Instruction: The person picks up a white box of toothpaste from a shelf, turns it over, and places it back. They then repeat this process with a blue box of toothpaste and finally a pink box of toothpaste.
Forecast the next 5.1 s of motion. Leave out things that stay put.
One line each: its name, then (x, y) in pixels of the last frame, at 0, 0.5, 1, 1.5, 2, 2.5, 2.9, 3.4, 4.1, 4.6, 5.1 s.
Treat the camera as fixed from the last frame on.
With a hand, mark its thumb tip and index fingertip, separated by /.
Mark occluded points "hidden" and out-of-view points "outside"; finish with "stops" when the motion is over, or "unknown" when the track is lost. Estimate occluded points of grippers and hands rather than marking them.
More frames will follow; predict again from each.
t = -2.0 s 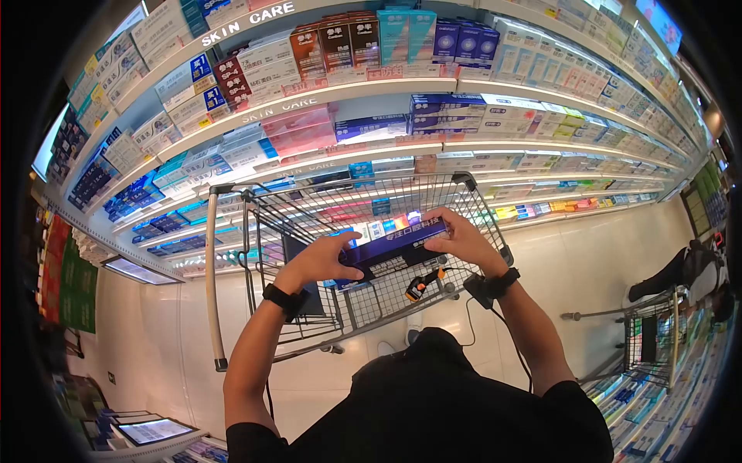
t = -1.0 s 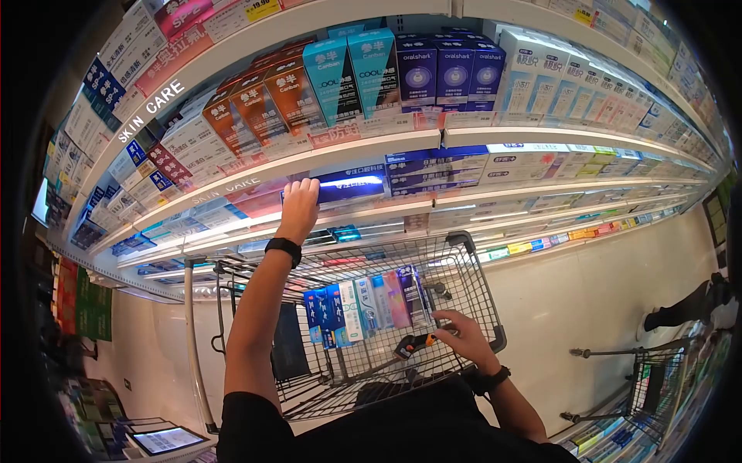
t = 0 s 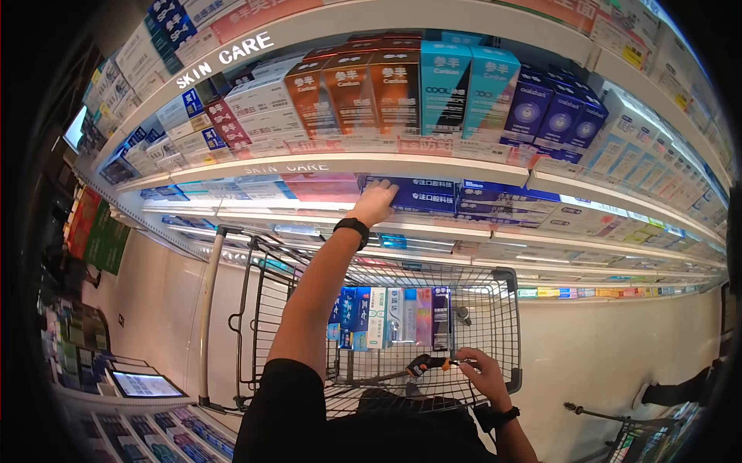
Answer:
left hand: (390, 212)/(395, 189) (387, 213)/(389, 194) (374, 212)/(366, 197) (373, 218)/(366, 198) (411, 214)/(415, 191) (407, 212)/(415, 196) (413, 226)/(420, 201) (368, 380)/(368, 361) (365, 393)/(363, 377) (356, 395)/(356, 380) (362, 382)/(363, 360)
right hand: (461, 366)/(461, 352) (456, 368)/(455, 359) (450, 371)/(451, 362) (455, 328)/(455, 314) (442, 325)/(441, 314) (442, 345)/(442, 336) (459, 319)/(464, 311) (432, 338)/(450, 327) (435, 339)/(448, 339) (435, 337)/(448, 342) (437, 337)/(444, 347)

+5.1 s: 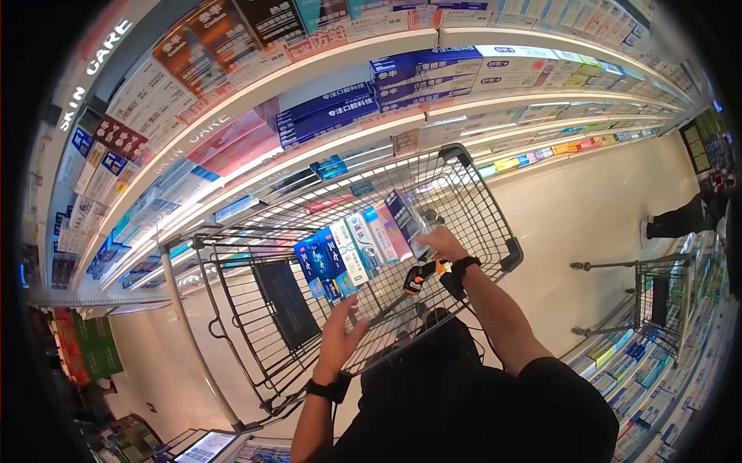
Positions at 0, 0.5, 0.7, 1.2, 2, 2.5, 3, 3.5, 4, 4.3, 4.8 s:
dark purple toothpaste box: (409, 223) (307, 289) (294, 306) (311, 331) (355, 183) (322, 111) stops
left hand: (366, 320)/(355, 296) (315, 294)/(323, 276) (274, 322)/(305, 292) (265, 374)/(266, 296) (335, 214)/(327, 179) (315, 135)/(306, 111) (317, 132)/(309, 103) (320, 129)/(317, 98) (321, 130)/(318, 98) (321, 129)/(322, 90) (366, 286)/(361, 255)
right hand: (418, 240)/(430, 248) (351, 345)/(355, 318) (355, 362)/(353, 332) (386, 370)/(377, 335) (433, 222)/(432, 170) (471, 250)/(470, 227) (481, 257)/(480, 241) (478, 255)/(476, 240) (475, 253)/(472, 239) (470, 249)/(466, 234) (424, 229)/(432, 226)

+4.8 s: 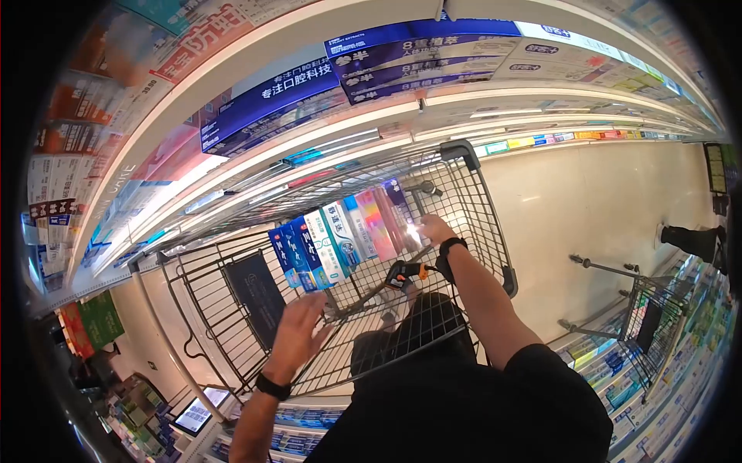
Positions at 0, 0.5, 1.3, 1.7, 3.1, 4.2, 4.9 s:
dark purple toothpaste box: (402, 212) (404, 212) (386, 257) (290, 393) (302, 406) (290, 402) (284, 429)
left hand: (329, 327)/(323, 296) (356, 386)/(344, 358) (335, 376)/(315, 341) (251, 406)/(209, 354) (246, 423)/(242, 394) (242, 422)/(222, 379) (224, 445)/(211, 397)
right hand: (411, 230)/(422, 221) (405, 243)/(420, 231) (404, 288)/(416, 276) (348, 428)/(333, 419) (365, 446)/(370, 404) (350, 450)/(360, 412) (352, 454)/outside

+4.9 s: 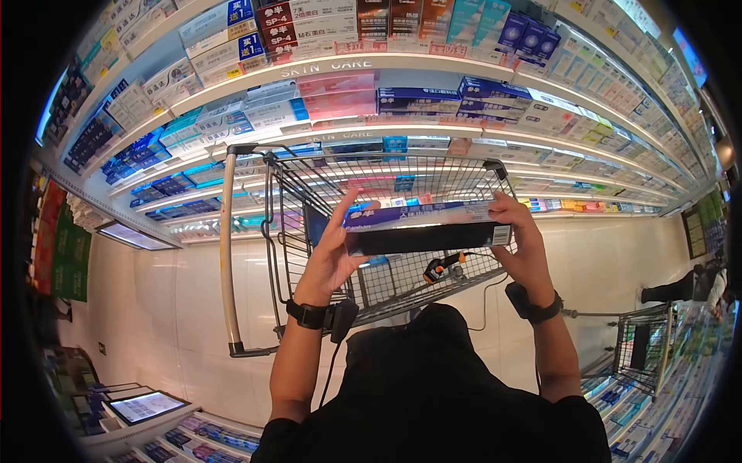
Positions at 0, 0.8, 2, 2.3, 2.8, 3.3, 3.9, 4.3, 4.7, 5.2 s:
dark purple toothpaste box: (428, 228) (448, 174) (424, 89) stops
left hand: (351, 234)/(360, 192) (415, 199)/(414, 155) (412, 96)/(409, 78) (411, 98)/(409, 79) (407, 98)/(404, 78) (376, 94)/(364, 87) (380, 102)/(375, 99) (381, 113)/(373, 107) (382, 115)/(374, 112) (383, 113)/(375, 113)
right hand: (490, 243)/(495, 217) (491, 172)/(487, 149) (488, 226)/(483, 217) (488, 229)/(483, 220) (487, 229)/(482, 222) (488, 227)/(482, 221) (489, 233)/(484, 227) stops

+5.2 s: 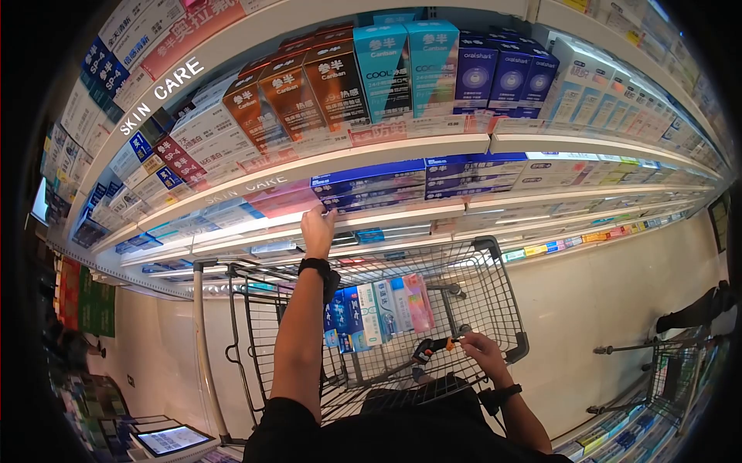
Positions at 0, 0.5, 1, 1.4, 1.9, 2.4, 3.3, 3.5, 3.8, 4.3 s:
left hand: (335, 211)/(328, 211) (335, 211)/(327, 211) (334, 212)/(325, 212) (333, 211)/(326, 212) (333, 212)/(325, 213) (334, 211)/(326, 214) (333, 212)/(327, 213) (333, 212)/(326, 213) (327, 205)/(320, 199) (325, 199)/(320, 200)
right hand: (466, 347)/(464, 340) (459, 321)/(456, 311) (419, 196)/(418, 197) (417, 197)/(418, 198) (418, 199)/(420, 199) (447, 195)/(446, 194) (419, 201)/(418, 197) (420, 201)/(419, 196) (417, 194)/(416, 190) (416, 193)/(415, 190)

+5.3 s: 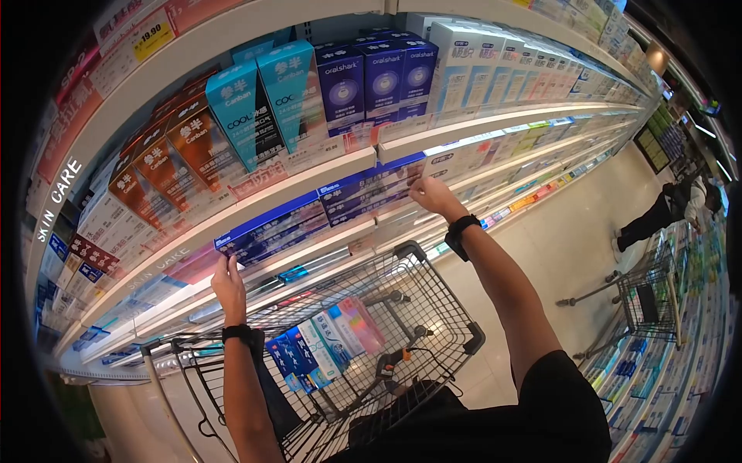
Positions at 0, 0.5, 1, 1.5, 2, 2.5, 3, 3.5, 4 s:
left hand: (232, 256)/(231, 259) (232, 271)/(223, 263) (225, 418)/(208, 399) outside/(226, 449) (247, 438)/(241, 421) (280, 454)/(268, 442) (261, 448)/(253, 434) (264, 433)/(256, 418) (347, 458)/(333, 438)
right hand: (409, 194)/(412, 191) (411, 199)/(413, 194) (413, 328)/(409, 316) outside outside outside outside outside (365, 333)/(373, 317)

